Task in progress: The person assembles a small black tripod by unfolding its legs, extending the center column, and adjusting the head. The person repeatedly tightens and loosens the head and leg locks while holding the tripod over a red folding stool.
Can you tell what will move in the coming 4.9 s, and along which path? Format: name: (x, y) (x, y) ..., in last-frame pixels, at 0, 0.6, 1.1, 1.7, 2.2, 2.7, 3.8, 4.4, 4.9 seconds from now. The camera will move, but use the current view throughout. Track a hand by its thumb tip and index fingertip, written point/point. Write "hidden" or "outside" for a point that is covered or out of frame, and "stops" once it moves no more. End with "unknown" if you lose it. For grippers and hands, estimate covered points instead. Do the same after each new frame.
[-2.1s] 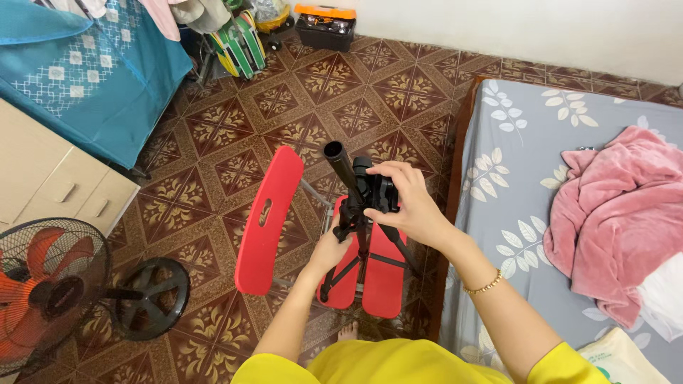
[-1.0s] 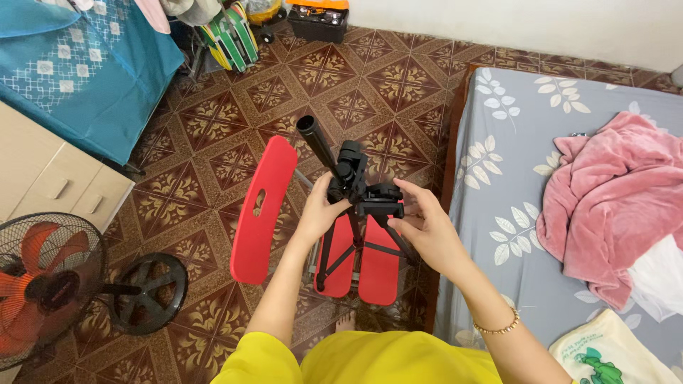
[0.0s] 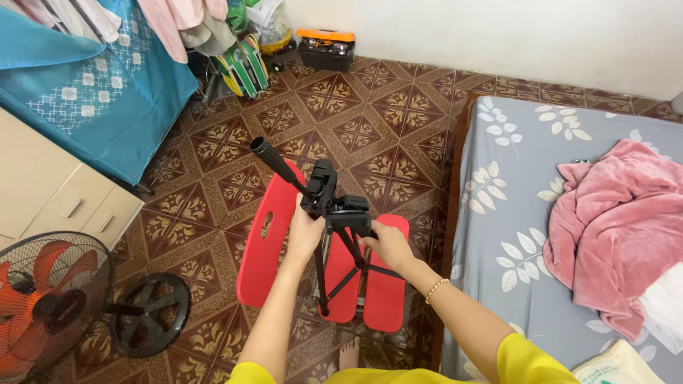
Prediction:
small black tripod with phone clamp: (330, 215) (304, 222) (276, 234) (292, 233) (345, 212) (373, 220) (371, 216) (372, 225) (375, 223)
left hand: (328, 212)/(316, 192) (305, 212)/(294, 195) (244, 222)/(249, 196) (272, 247)/(258, 212) (354, 214)/(339, 188) (365, 220)/(361, 197) (370, 222)/(362, 187) (366, 224)/(363, 189) (372, 227)/(355, 176)
right hand: (361, 241)/(369, 236) (380, 266)/(386, 241) (402, 271)/(409, 270) (422, 266)/(437, 277) (388, 279)/(405, 262) (427, 205)/(423, 192) (396, 234)/(394, 191) (379, 242)/(416, 194) (396, 240)/(409, 184)

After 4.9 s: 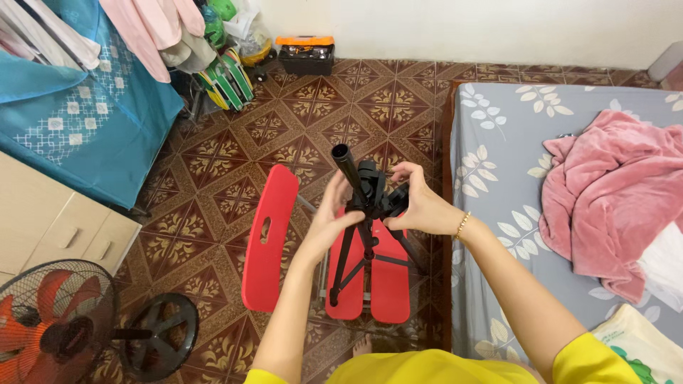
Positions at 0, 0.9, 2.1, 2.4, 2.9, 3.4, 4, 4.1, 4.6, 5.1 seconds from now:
small black tripod with phone clamp: (367, 209) (366, 209) (365, 212) (360, 210) (357, 211) (361, 208) (355, 212) (353, 212) (347, 210) (350, 207)
left hand: (364, 213)/(343, 166) (344, 157)/(329, 139) (285, 175)/(283, 174) (280, 187)/(284, 188) (279, 193)/(282, 193) (379, 211)/(365, 180) (338, 207)/(336, 187) (334, 205)/(332, 186) stops
right hand: (389, 224)/(396, 168) (383, 232)/(413, 191) (396, 222)/(404, 185) (381, 237)/(394, 199) (376, 219)/(380, 202) (378, 211)/(381, 203) (370, 214)/(372, 192) (368, 212)/(372, 182) (341, 224)/(362, 168) (340, 219)/(348, 185)

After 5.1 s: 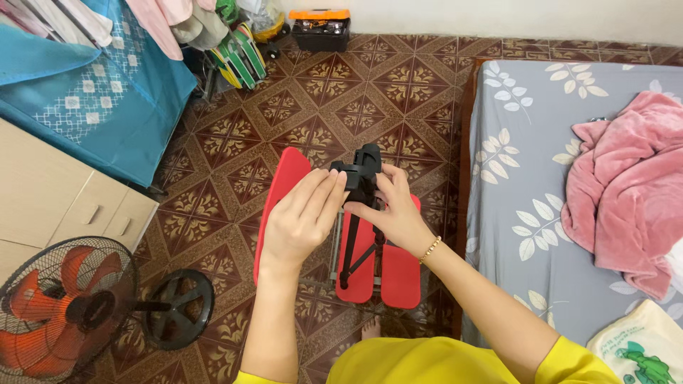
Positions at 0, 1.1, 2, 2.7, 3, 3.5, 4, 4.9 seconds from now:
small black tripod with phone clamp: (361, 196) (354, 177) (346, 173) (333, 176) (342, 179) (338, 185) (337, 189) (352, 199)
left hand: (341, 190)/(339, 173) (339, 195)/(340, 180) (336, 206)/(332, 164) (337, 206)/(334, 165) (340, 201)/(333, 164) (332, 200)/(316, 166) (324, 188)/(303, 168) (315, 195)/(308, 178)
right hand: (350, 207)/(359, 172) (362, 222)/(361, 180) (384, 206)/(372, 186) (338, 186)/(349, 172) (364, 185)/(362, 173) (358, 206)/(364, 140) (356, 202)/(361, 143) (369, 201)/(371, 178)

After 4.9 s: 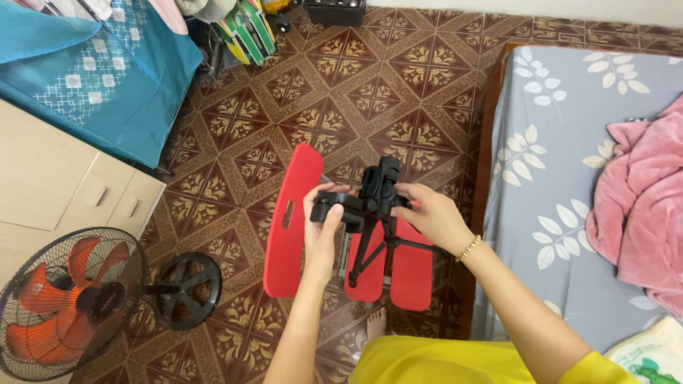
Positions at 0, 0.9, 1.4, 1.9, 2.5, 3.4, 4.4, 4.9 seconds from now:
left hand: (338, 207)/(330, 187) (314, 210)/(326, 208) (298, 203)/(303, 197) (302, 190)/(296, 180) (302, 179)/(287, 164) (343, 187)/(322, 157) (391, 230)/(341, 172) (376, 212)/(350, 174)
right hand: (392, 212)/(395, 186) (390, 205)/(392, 180) (395, 206)/(395, 185) (404, 210)/(401, 197) (439, 237)/(407, 173) (405, 208)/(389, 174) (407, 215)/(399, 198) (407, 214)/(409, 201)

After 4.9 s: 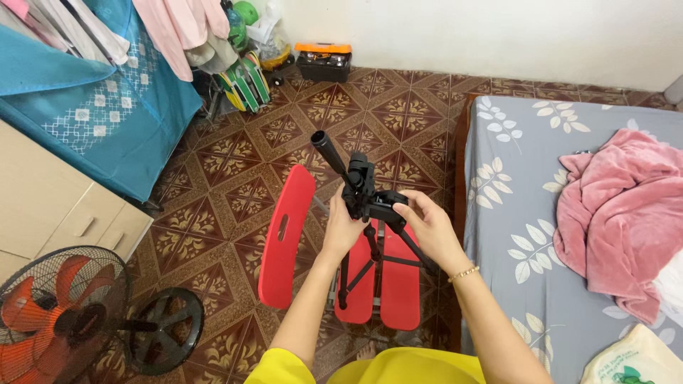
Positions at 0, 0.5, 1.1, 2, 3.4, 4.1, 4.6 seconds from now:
small black tripod with phone clamp: (365, 210) (367, 208) (367, 206) (372, 203) (334, 210) (325, 205) (307, 205)
left hand: (370, 216)/(345, 181) (379, 220)/(350, 180) (381, 219)/(350, 183) (369, 231)/(353, 179) (322, 230)/(334, 180) (303, 226)/(336, 200) (293, 229)/(333, 203)
right hand: (398, 208)/(399, 199) (393, 207)/(398, 196) (395, 210)/(398, 196) (402, 203)/(400, 193) (374, 201)/(373, 203) (357, 164)/(350, 175) (310, 157)/(312, 160)

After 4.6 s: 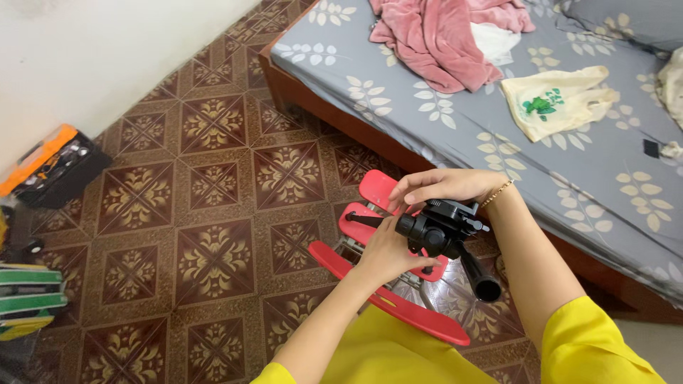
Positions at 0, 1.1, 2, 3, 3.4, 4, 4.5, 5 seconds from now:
small black tripod with phone clamp: (435, 235) (436, 234) (447, 229) (451, 205) (450, 202) (458, 185) (463, 194) (445, 194)
left hand: (436, 266)/(416, 214) (438, 266)/(416, 233) (447, 263)/(430, 228) (464, 227)/(439, 195) (457, 215)/(428, 197) (460, 205)/(416, 168) (446, 200)/(399, 174) (425, 199)/(382, 176)
right hand: (408, 201)/(390, 205) (513, 182)/(493, 190) (516, 176)/(496, 184) (515, 158)/(483, 165) (511, 153)/(482, 160) (516, 140)/(490, 150) (520, 179)/(507, 160) (486, 174)/(475, 160)

